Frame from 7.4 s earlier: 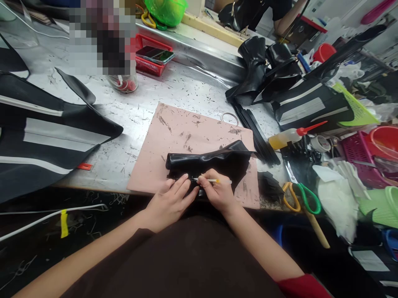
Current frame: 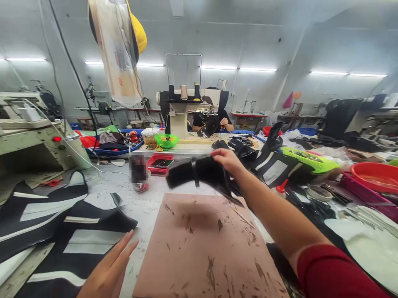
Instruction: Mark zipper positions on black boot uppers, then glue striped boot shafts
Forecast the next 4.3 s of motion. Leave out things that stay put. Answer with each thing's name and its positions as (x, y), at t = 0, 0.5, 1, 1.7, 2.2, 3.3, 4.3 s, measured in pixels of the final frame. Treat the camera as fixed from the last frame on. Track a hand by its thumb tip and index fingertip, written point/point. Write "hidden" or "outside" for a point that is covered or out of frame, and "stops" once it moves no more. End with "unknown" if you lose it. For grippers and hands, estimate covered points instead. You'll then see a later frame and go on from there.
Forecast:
glossy black boot upper: (200, 174) (206, 153) stops
black zipper: hidden hidden hidden (305, 194) (337, 211) (209, 279) (233, 266)
right hand: (214, 157)/(211, 155) (257, 204)/(253, 201) (315, 211)/(314, 209) (311, 202)/(311, 203) (376, 225)/(383, 227) (235, 274)/(229, 282) (235, 278)/(225, 267)

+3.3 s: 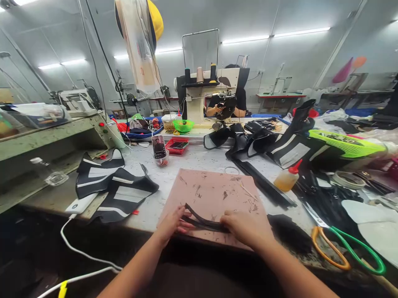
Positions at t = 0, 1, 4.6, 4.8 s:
black zipper: (206, 222) (229, 221) (224, 223) (224, 223)
black boot shaft with white stripes: (126, 195) (126, 195) (236, 284) (234, 277)
left hand: (184, 206)/(188, 209) (209, 216)/(210, 219) (208, 282)/(205, 282) (208, 287)/(213, 278)
right hand: (229, 225)/(223, 230) (229, 229)/(222, 221) unknown

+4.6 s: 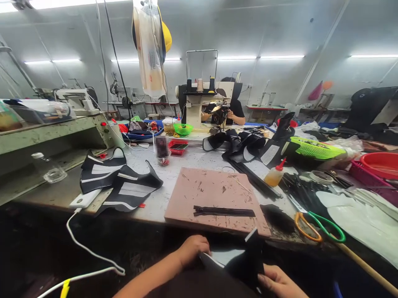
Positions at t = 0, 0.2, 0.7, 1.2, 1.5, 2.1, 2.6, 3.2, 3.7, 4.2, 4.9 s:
black boot shaft with white stripes: (236, 263) (236, 251) (213, 245) (213, 236) (216, 224) (213, 221) (213, 220) (213, 218) (216, 217) (223, 217) (231, 210)
left hand: (213, 261)/(210, 263) (214, 262)/(218, 256) (208, 232)/(222, 246) (200, 239)/(205, 234) (202, 222)/(207, 223) (199, 216)/(200, 219) (200, 216)/(201, 219) (208, 224)/(207, 212) (213, 223)/(211, 211) (215, 228)/(218, 218) (217, 222)/(227, 218)

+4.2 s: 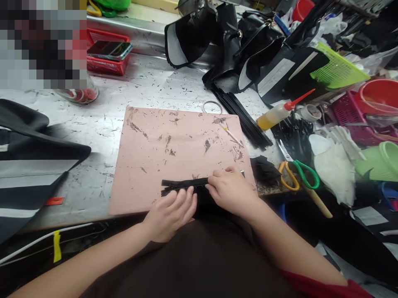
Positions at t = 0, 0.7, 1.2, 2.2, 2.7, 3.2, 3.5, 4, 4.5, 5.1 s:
black zipper: (202, 182) (201, 181) (199, 180) (197, 179) (198, 177) (197, 177) (196, 177) (194, 177) (189, 177) (191, 177)
black boot shaft with white stripes: (204, 204) (216, 197) (220, 195) (222, 199) (214, 200) (211, 202) (212, 202) (212, 203) (215, 201) (212, 193)
scissors with yellow and green handles: (295, 169) (295, 169) (295, 169) (295, 169) (291, 162) (264, 222) (253, 214) (255, 214) (280, 197) (303, 161)
left hand: (191, 214)/(195, 197) (193, 202)/(206, 194) (210, 196)/(209, 194) (221, 185)/(230, 179) (220, 184)/(232, 177) (220, 187)/(230, 178) (218, 186)/(228, 178) (218, 186)/(227, 178) (216, 184)/(229, 176) (223, 176)/(221, 171)
right hand: (208, 183)/(211, 189) (229, 179)/(233, 164) (231, 178)/(232, 167) (236, 179)/(235, 172) (294, 173)/(297, 159) (256, 218)/(251, 202) (241, 206)/(236, 198) (244, 202)/(237, 198) (272, 201)/(278, 184) (287, 162)/(283, 157)

